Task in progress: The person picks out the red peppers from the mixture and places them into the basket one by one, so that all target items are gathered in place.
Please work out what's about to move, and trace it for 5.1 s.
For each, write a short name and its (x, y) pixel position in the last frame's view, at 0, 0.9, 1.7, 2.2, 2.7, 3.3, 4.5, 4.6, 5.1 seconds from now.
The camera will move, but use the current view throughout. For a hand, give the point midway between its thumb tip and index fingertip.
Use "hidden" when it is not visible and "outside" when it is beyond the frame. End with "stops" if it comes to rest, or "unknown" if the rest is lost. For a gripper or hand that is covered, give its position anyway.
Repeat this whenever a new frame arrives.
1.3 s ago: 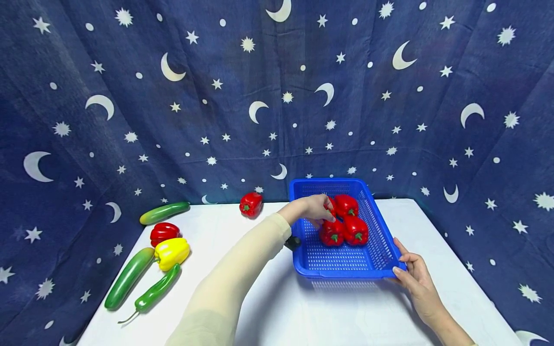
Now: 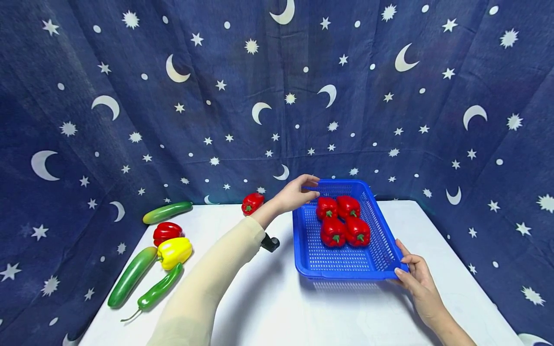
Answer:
red bell pepper: (253, 204) (253, 204) (253, 204) (253, 206) (254, 205) (254, 204) (257, 213) (258, 214) (259, 224)
left hand: (321, 188) (284, 182) (258, 193) (253, 197) (253, 198) (255, 200) (259, 209) (259, 211) (261, 221)

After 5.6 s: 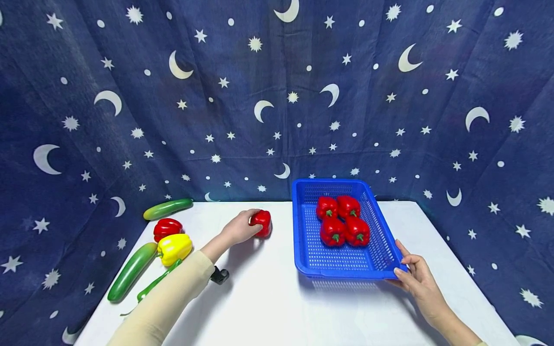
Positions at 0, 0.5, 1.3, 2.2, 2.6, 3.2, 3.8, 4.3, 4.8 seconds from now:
red bell pepper: (261, 224) (262, 223) (262, 224) (259, 214) (264, 208) (273, 203) (286, 201) (299, 204) (310, 211)
left hand: (262, 219) (258, 216) (262, 219) (259, 209) (265, 204) (274, 200) (287, 199) (301, 202) (312, 208)

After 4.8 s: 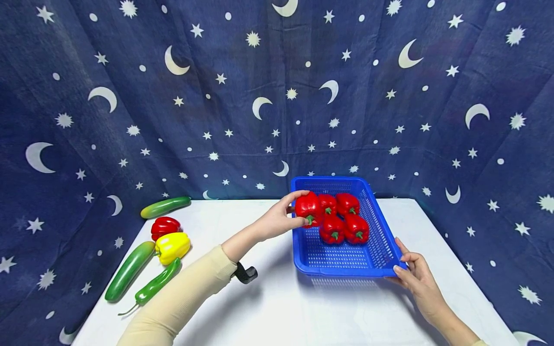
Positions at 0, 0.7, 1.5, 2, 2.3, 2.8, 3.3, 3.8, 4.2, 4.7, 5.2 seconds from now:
red bell pepper: (309, 210) (321, 214) (343, 219) (350, 231) (353, 238) (359, 243) (365, 250) (367, 253) stops
left hand: (311, 207) (324, 214) (347, 217) (353, 230) (358, 237) (364, 240) (370, 249) (372, 254) stops

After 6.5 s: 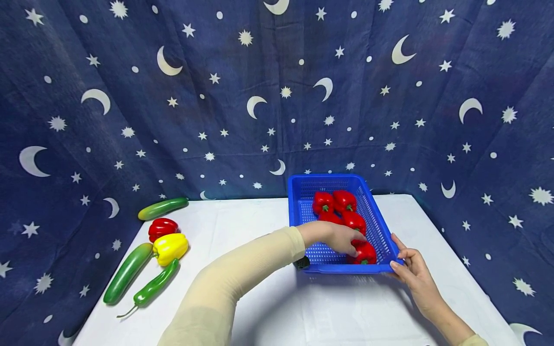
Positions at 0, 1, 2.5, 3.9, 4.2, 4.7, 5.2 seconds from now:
red bell pepper: (163, 229) (163, 229) (163, 229) (164, 229) (169, 227) (183, 221) (214, 221)
left hand: (365, 250) (298, 210) (178, 208) (165, 226) (169, 225) (186, 218) (219, 216)

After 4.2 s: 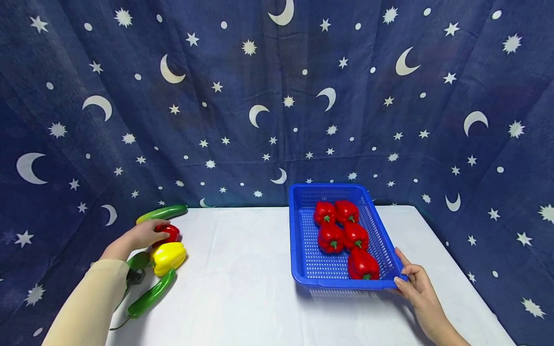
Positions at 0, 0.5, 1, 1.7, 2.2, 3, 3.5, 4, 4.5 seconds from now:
red bell pepper: (167, 235) (182, 229) (213, 230) (229, 241) stops
left hand: (168, 233) (185, 225) (219, 224) (232, 234) (226, 231) (231, 235) stops

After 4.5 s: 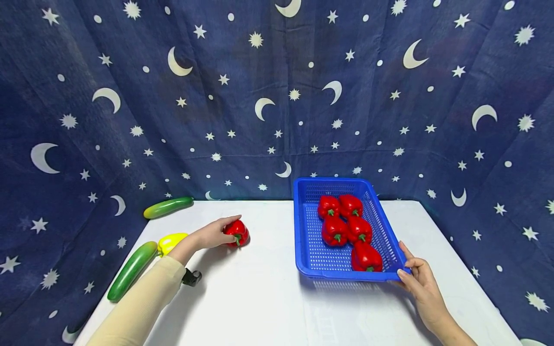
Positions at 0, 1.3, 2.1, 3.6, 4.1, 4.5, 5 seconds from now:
red bell pepper: (236, 233) (239, 221) (268, 213) (334, 233) (336, 246) (338, 252) (338, 254)
left hand: (239, 228) (241, 216) (271, 209) (336, 230) (340, 244) (342, 251) (342, 253)

